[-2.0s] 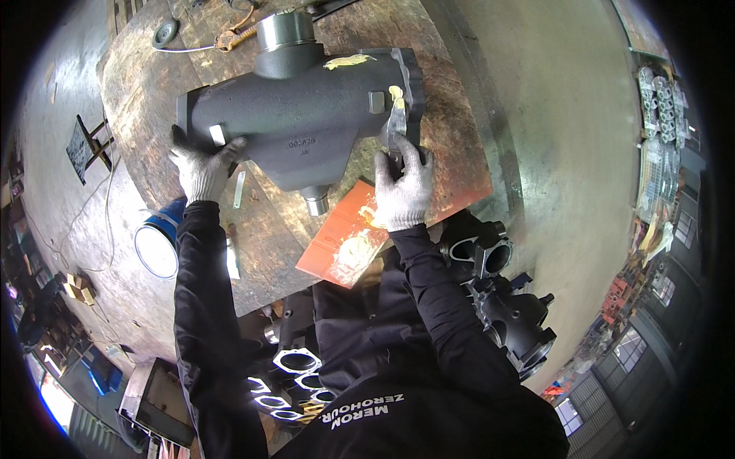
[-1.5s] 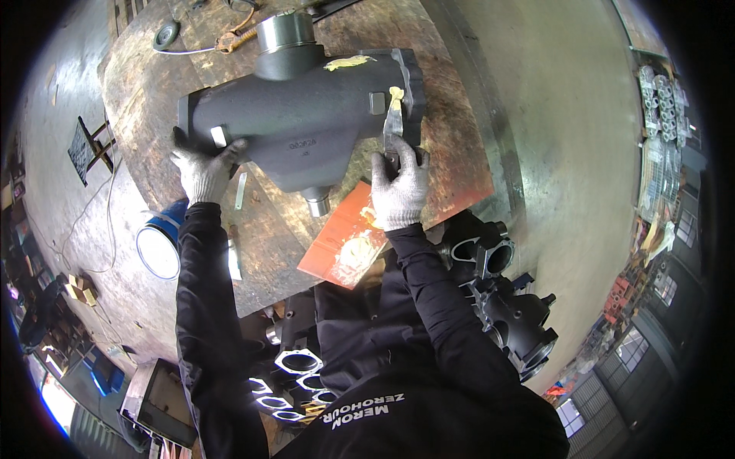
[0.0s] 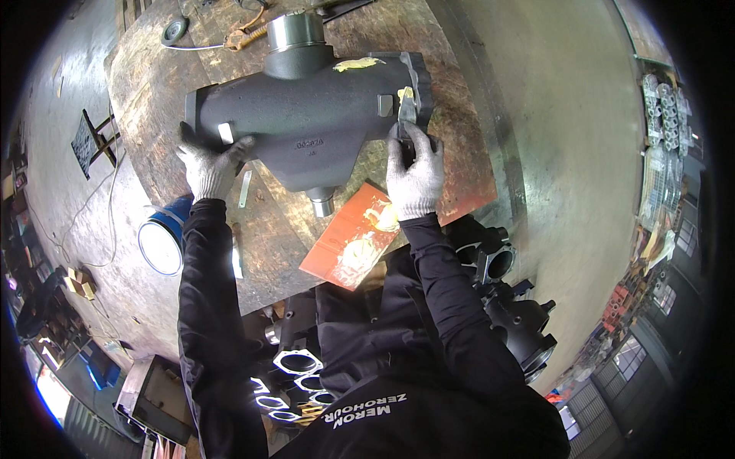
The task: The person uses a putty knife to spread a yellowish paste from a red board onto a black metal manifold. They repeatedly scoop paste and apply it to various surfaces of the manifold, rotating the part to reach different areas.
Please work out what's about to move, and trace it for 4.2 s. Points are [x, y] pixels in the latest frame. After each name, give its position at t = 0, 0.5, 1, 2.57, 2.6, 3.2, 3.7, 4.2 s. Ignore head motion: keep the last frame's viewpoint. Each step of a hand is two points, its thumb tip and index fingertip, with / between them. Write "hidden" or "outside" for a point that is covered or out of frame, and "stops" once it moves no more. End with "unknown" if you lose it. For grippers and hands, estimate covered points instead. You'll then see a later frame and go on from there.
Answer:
putty knife: [407, 124] [404, 124] [406, 125] [411, 240] [415, 244] [342, 151] [281, 107] [288, 107]
left hand: [242, 143]/[185, 123] [238, 145]/[184, 123] [254, 141]/[189, 123] [336, 270]/[308, 272] [334, 269]/[305, 271] [259, 205]/[219, 209] [260, 145]/[204, 145] [262, 146]/[207, 143]
right hand: [392, 142]/[405, 125] [389, 148]/[403, 130] [389, 151]/[404, 135] [423, 249]/[416, 239] [423, 249]/[416, 242] [357, 173]/[353, 149] [295, 127]/[284, 109] [302, 131]/[294, 110]

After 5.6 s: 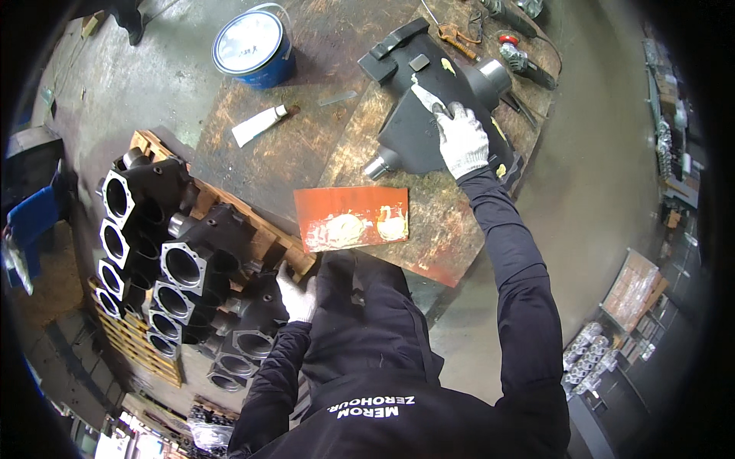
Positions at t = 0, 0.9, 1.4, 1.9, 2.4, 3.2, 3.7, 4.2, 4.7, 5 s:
putty knife: [431, 101] [437, 91] [418, 225] [420, 239] [452, 214] [444, 93] [435, 88] [427, 134] [421, 223] [424, 232]
left hand: [311, 279]/[284, 263] [345, 316]/[314, 315] [394, 311]/[366, 311] [392, 312]/[365, 311] [393, 306]/[368, 307] [419, 288]/[391, 291] [416, 287]/[389, 289] [417, 287]/[389, 292] [421, 293]/[393, 292] [416, 297]/[387, 295]
right hand: [440, 123]/[437, 107] [457, 107]/[448, 92] [431, 234]/[424, 225] [429, 246]/[425, 237] [462, 220]/[451, 208] [460, 104]/[445, 93] [455, 98]/[442, 87] [448, 144]/[435, 134] [435, 229]/[427, 222] [432, 239]/[424, 229]

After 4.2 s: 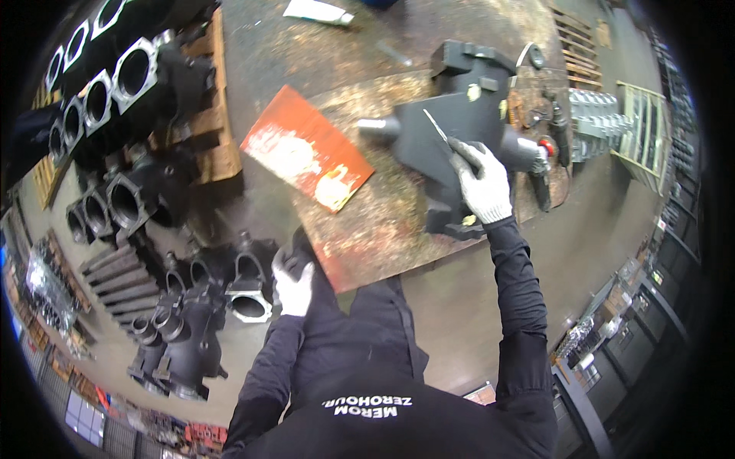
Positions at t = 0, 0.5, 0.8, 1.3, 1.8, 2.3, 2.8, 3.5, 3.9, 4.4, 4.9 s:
black metal manifold: [459, 135] [459, 135] [459, 135] [459, 135] [459, 135] [460, 141] [431, 134] [480, 236] [496, 232] [491, 218] [493, 219]
putty knife: [443, 137] [358, 213] [352, 224] [434, 240] [535, 155] [535, 137] [514, 113] [541, 179] [529, 161] [488, 148] [486, 154]
left hand: [309, 266]/[280, 251] [308, 275]/[283, 255] [300, 275]/[276, 253] [338, 274]/[315, 251] [446, 264]/[423, 239] [477, 237]/[453, 218] [468, 212]/[458, 210] [481, 305]/[466, 293] [444, 310]/[441, 296] [431, 316]/[412, 296] [431, 318]/[412, 297]
right hand: [453, 159]/[450, 143] [365, 228]/[364, 216] [354, 236]/[354, 221] [444, 256]/[428, 236] [535, 165]/[535, 150] [522, 139]/[520, 132] [503, 115]/[497, 111] [530, 186]/[523, 179] [528, 163]/[520, 146] [497, 164]/[489, 151] [497, 168]/[487, 156]

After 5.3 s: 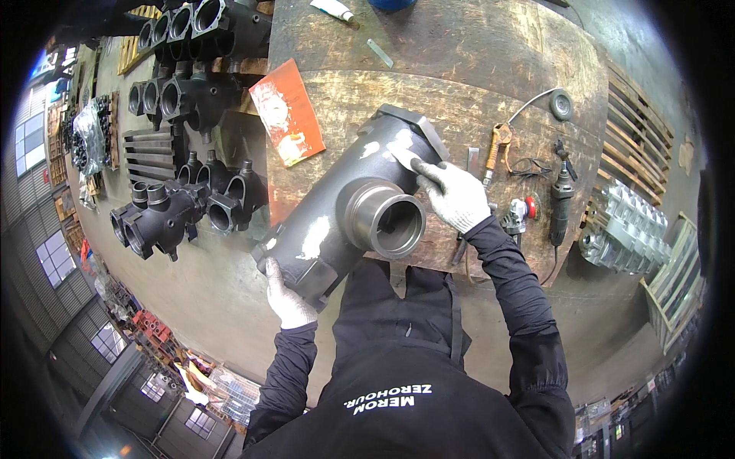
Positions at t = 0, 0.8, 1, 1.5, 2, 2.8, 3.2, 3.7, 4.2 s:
black metal manifold: [351, 209] [350, 208] [354, 207] [353, 209] [345, 209] [290, 217] [298, 216] [290, 211] [333, 202]
putty knife: [413, 164] [434, 174] [430, 173] [432, 175] [439, 167] [312, 149] [322, 141] [348, 119] [440, 160]
left hand: [265, 259]/[281, 250] [265, 262]/[283, 248] [265, 264]/[280, 252] [268, 267]/[279, 254] [277, 267]/[296, 260] [322, 269]/[319, 254] [332, 275]/[329, 261] [317, 276]/[304, 266] [285, 276]/[296, 262]
right hand: [423, 183]/[417, 165] [443, 166]/[427, 180] [438, 164]/[425, 175] [441, 171]/[427, 178] [449, 189]/[444, 170] [324, 139]/[312, 143] [334, 133]/[325, 136] [362, 119]/[362, 122] [451, 182]/[445, 163]

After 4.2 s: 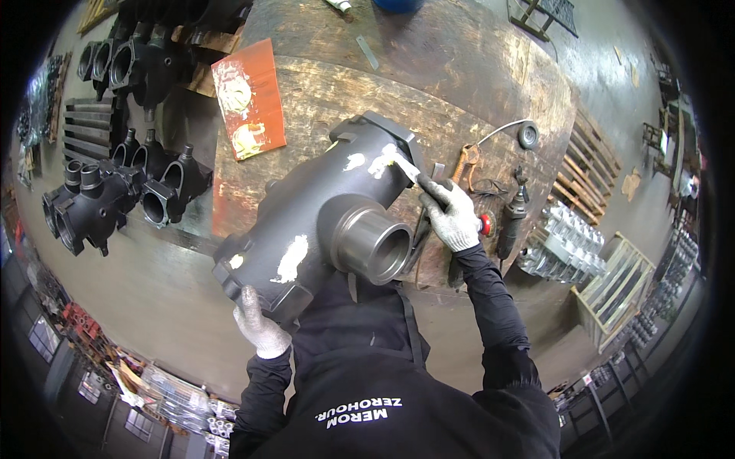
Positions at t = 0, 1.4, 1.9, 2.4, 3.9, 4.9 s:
putty knife: [416, 176] [402, 180] [407, 175] [394, 191] [406, 173] [387, 172]
left hand: [245, 292]/[252, 274] [232, 285]/[246, 267] [226, 286]/[241, 266] [223, 286]/[232, 265] [223, 288]/[233, 266] [232, 277]/[245, 260]
right hand: [423, 199]/[421, 180] [416, 202]/[404, 182] [411, 196]/[408, 176] [398, 209]/[396, 190] [411, 198]/[409, 177] [403, 197]/[396, 178]

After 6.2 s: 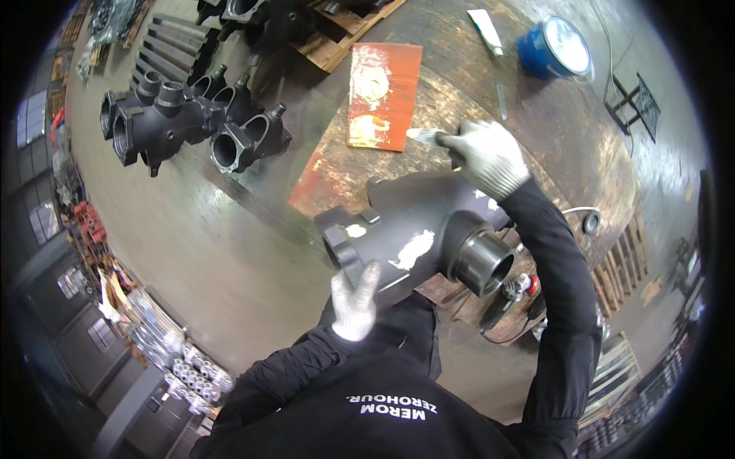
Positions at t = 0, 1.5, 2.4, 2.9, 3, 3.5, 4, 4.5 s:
black metal manifold: [419, 229] [440, 216] [422, 193] [438, 203] [445, 214] [448, 218] stops
putty knife: [434, 138] [525, 231] [488, 240] [478, 251] [481, 253] [477, 256] [457, 276] [466, 266]
left hand: [373, 268]/[365, 251] [334, 226]/[346, 203] [312, 253]/[327, 208] [386, 272]/[367, 251] [398, 283]/[378, 263] [402, 282]/[390, 271] [403, 276]/[392, 268] [422, 291]/[411, 280]
right hand: [455, 150]/[448, 143] [527, 247]/[524, 231] [477, 258]/[486, 246] [470, 266]/[475, 255] [475, 266]/[479, 253] [468, 271]/[473, 259] [456, 296]/[465, 282] [470, 291]/[474, 272]

